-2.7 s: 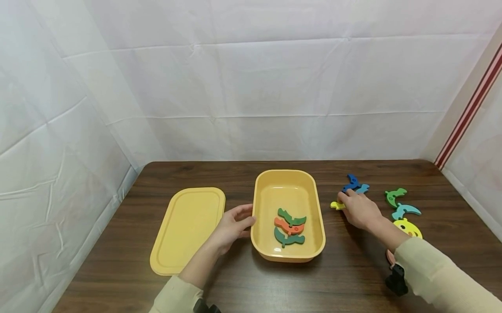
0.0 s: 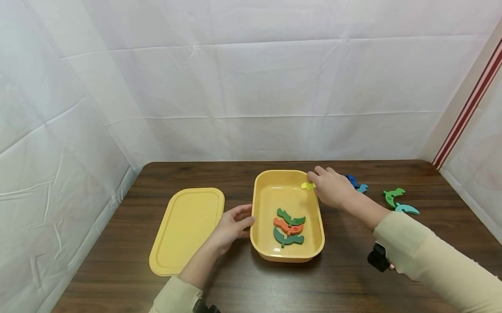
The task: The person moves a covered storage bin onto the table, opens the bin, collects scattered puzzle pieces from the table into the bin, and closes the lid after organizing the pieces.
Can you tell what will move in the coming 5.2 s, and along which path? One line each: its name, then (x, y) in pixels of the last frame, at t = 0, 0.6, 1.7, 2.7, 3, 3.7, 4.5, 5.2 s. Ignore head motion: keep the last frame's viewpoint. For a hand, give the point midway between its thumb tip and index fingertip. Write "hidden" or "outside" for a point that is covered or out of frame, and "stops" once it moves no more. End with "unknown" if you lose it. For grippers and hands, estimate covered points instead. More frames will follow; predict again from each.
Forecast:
yellow curved puzzle piece: (310, 186) (297, 191) (286, 200) (296, 204) stops
right hand: (304, 185) (292, 190) (282, 199) (282, 199) (284, 202) (303, 204) (322, 211) (342, 225)

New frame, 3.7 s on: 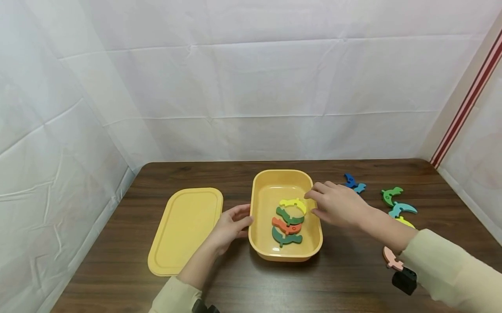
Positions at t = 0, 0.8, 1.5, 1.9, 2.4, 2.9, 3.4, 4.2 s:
right hand: (302, 203) (320, 210) (340, 224) (353, 236) (369, 243) (371, 251) stops

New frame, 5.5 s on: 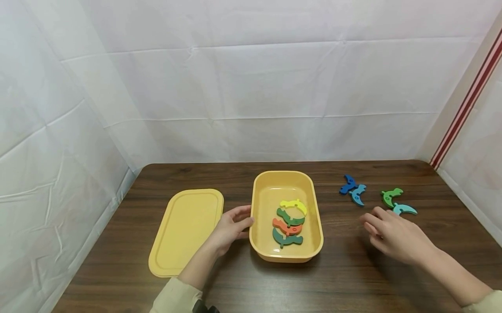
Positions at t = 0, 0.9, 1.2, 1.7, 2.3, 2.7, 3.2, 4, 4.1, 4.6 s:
pink curved puzzle piece: (372, 230) (346, 215) (335, 211) (316, 206) (304, 204) (298, 201) (291, 200) (289, 210) stops
right hand: (354, 226) (331, 213) (321, 210) (303, 204) (292, 203) (288, 201) (281, 200) (275, 200) (274, 200) unknown

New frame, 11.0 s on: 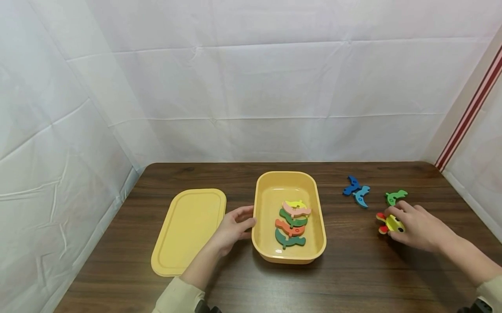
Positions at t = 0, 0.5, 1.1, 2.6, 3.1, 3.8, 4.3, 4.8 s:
yellow caterpillar face puzzle piece: (395, 224) (387, 220) (371, 215) (332, 201) (316, 202) (298, 209) (289, 214) (286, 218)
right hand: (376, 221) (368, 216) (353, 212) (316, 200) (301, 203) (285, 209) (277, 214) (274, 217)

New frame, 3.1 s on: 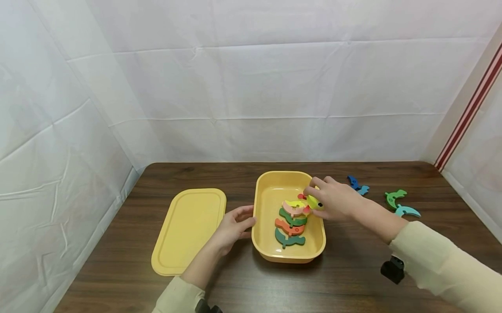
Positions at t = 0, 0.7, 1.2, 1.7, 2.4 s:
yellow caterpillar face puzzle piece: (315, 202) (297, 209) (289, 214) (286, 217) (284, 228)
right hand: (301, 202) (284, 209) (277, 213) (273, 217) unknown

